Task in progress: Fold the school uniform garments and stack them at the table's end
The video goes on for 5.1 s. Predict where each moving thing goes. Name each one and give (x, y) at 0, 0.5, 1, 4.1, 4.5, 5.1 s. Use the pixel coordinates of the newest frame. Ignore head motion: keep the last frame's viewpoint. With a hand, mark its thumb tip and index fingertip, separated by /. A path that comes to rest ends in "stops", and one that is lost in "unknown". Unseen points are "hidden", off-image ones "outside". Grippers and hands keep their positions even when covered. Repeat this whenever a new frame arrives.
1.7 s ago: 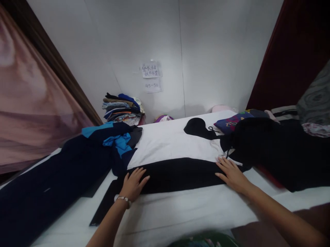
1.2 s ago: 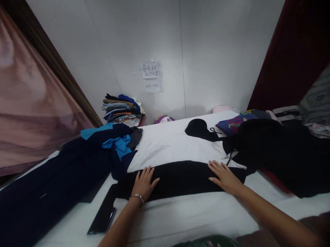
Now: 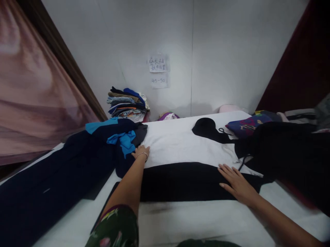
white hoodie with black sleeves and hood: (190, 161) (188, 157) (188, 159) (196, 167) (197, 172) (195, 178)
left hand: (148, 145)/(144, 146) (162, 153)/(158, 147) (161, 154)/(157, 148) (144, 170)/(150, 171) (175, 174)/(177, 165) (187, 188)/(179, 171)
right hand: (221, 184)/(216, 168) (216, 143)/(215, 137) (212, 124)/(213, 125) unknown

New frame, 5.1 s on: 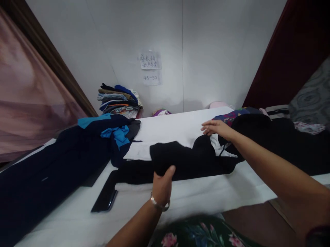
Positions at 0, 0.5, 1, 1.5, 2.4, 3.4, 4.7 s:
left hand: (173, 164)/(167, 154) (161, 173)/(155, 158) (138, 166)/(140, 157) (132, 155)/(134, 149) unknown
right hand: (204, 126)/(202, 126) (215, 148)/(205, 137) (217, 140)/(213, 140) (212, 135)/(214, 137) (206, 138)/(206, 138) (203, 143)/(203, 137) unknown

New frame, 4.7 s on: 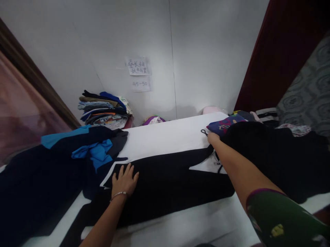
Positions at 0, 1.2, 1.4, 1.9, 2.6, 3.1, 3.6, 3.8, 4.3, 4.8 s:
white hoodie with black sleeves and hood: (170, 180) (169, 182) (168, 182) (169, 178) (171, 179) (168, 181) (167, 183) (166, 185) (164, 183) (164, 181)
left hand: (137, 172)/(133, 166) (138, 171)/(135, 165) (138, 171)/(135, 165) (137, 171)/(135, 164) (137, 171)/(135, 165) (138, 172)/(136, 165) (175, 171)/(170, 163) (180, 167)/(179, 166) (159, 159)/(160, 164) (153, 163)/(155, 166)

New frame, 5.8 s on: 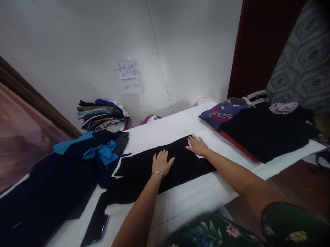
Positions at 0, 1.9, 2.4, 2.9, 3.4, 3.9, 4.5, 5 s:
white hoodie with black sleeves and hood: (168, 167) (204, 160) (203, 165) (199, 162) stops
left hand: (173, 158)/(169, 151) (195, 160)/(189, 151) (190, 164)/(186, 155) (138, 175)/(141, 177) (146, 170)/(144, 173) (147, 204)/(142, 205) (142, 204)/(142, 189) (144, 158)/(145, 154)
right hand: (186, 147)/(187, 140) (228, 140)/(225, 139) (199, 158)/(195, 146) (194, 165)/(191, 155) stops

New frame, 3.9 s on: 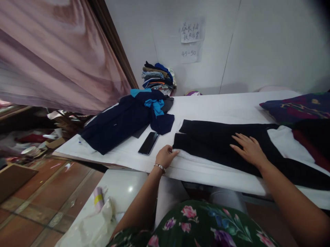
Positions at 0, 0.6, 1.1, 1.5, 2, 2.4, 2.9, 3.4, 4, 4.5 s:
white hoodie with black sleeves and hood: (240, 147) (237, 146) (237, 146) (238, 146) (236, 146) (230, 145) (226, 143) (223, 143) (221, 141) (228, 143)
left hand: (178, 151)/(173, 150) (174, 150)/(176, 140) (185, 119)/(185, 117) (194, 121)/(190, 121) (196, 121)/(194, 118) (204, 129)/(199, 123) unknown
right hand: (232, 145)/(231, 137) (231, 146)/(229, 137) (230, 146)/(229, 137) (230, 147)/(229, 137) (230, 146)/(229, 137) (230, 144)/(228, 136) (219, 136)/(220, 127) (255, 129)/(258, 125) (241, 146)/(243, 137) (256, 157)/(252, 147)

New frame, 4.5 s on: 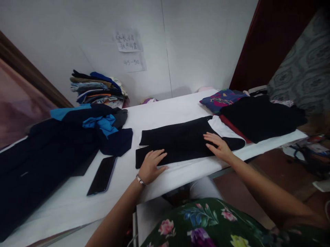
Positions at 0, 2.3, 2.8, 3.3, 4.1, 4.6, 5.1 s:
white hoodie with black sleeves and hood: (187, 141) (194, 143) (194, 143) (193, 142) (191, 141) (188, 143) (186, 144)
left hand: (167, 164)/(166, 153) (145, 147)/(143, 152) (145, 148)/(145, 149) unknown
right hand: (207, 144)/(203, 137) (189, 154)/(186, 144) (189, 155)/(185, 145) (189, 155)/(185, 145) (176, 139)/(174, 129) (170, 143)/(169, 134) (203, 122)/(204, 118)

